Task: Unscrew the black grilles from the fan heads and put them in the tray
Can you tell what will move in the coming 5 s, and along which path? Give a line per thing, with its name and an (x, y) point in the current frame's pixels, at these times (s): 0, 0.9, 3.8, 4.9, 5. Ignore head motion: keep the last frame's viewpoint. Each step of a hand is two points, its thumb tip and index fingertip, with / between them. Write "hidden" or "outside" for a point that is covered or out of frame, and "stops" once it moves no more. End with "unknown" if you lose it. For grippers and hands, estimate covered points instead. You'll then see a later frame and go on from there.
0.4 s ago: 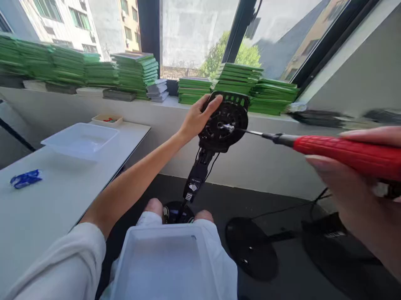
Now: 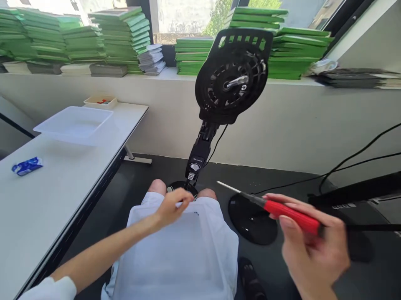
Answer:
red-handled screwdriver: (282, 212) (235, 245) hidden (300, 188) (344, 124)
left hand: (188, 196)/(192, 197) (185, 217)/(195, 213) unknown
right hand: (274, 213)/(286, 206) (236, 254)/(241, 246) unknown

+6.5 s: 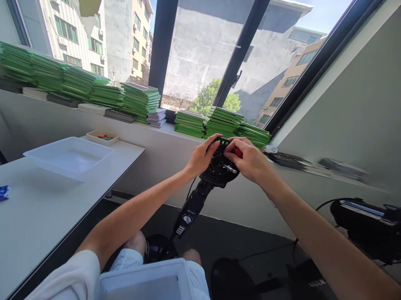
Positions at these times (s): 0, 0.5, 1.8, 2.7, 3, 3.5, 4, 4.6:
red-handled screwdriver: (237, 152) (241, 153) (266, 155) (252, 173) (248, 177) (256, 163) (262, 162) (252, 171)
left hand: (218, 143)/(223, 136) (221, 154)/(227, 149) (229, 156)/(230, 155) (222, 152)/(228, 152) (221, 152)/(227, 152) (218, 150)/(223, 149) (219, 151)/(225, 151) (219, 154)/(224, 154)
right hand: (225, 153)/(228, 154) (226, 153)/(230, 143) (321, 117)/(287, 157) unknown

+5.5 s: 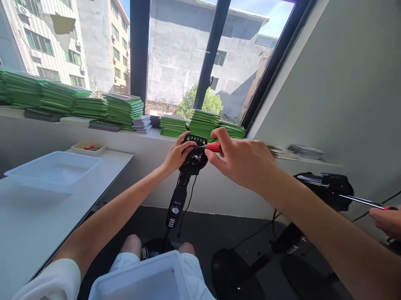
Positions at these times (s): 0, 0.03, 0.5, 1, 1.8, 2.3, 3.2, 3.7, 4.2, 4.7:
red-handled screwdriver: (213, 148) (213, 149) (213, 141) (214, 141) (217, 141) (215, 140) (215, 139) (212, 145) (215, 140) (216, 144)
right hand: (208, 151)/(214, 142) (208, 152)/(212, 143) (208, 141)/(220, 137) unknown

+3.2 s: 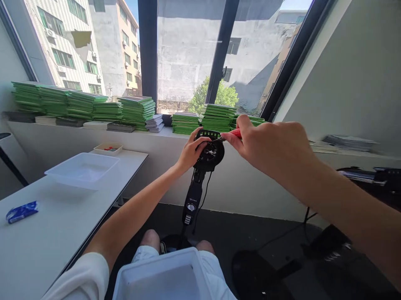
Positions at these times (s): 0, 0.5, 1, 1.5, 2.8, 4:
right hand: (225, 135)/(235, 130) (224, 142)/(229, 132) (227, 137)/(233, 129) (229, 136)/(238, 135) (224, 138)/(231, 130) (224, 138)/(228, 134)

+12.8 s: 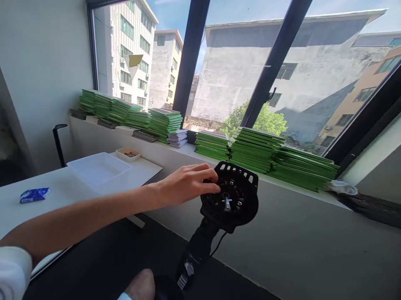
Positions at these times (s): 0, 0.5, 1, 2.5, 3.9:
left hand: (212, 185)/(215, 191) (212, 190)/(214, 188) (211, 188)/(214, 187) (207, 188)/(213, 185) (202, 188)/(214, 183)

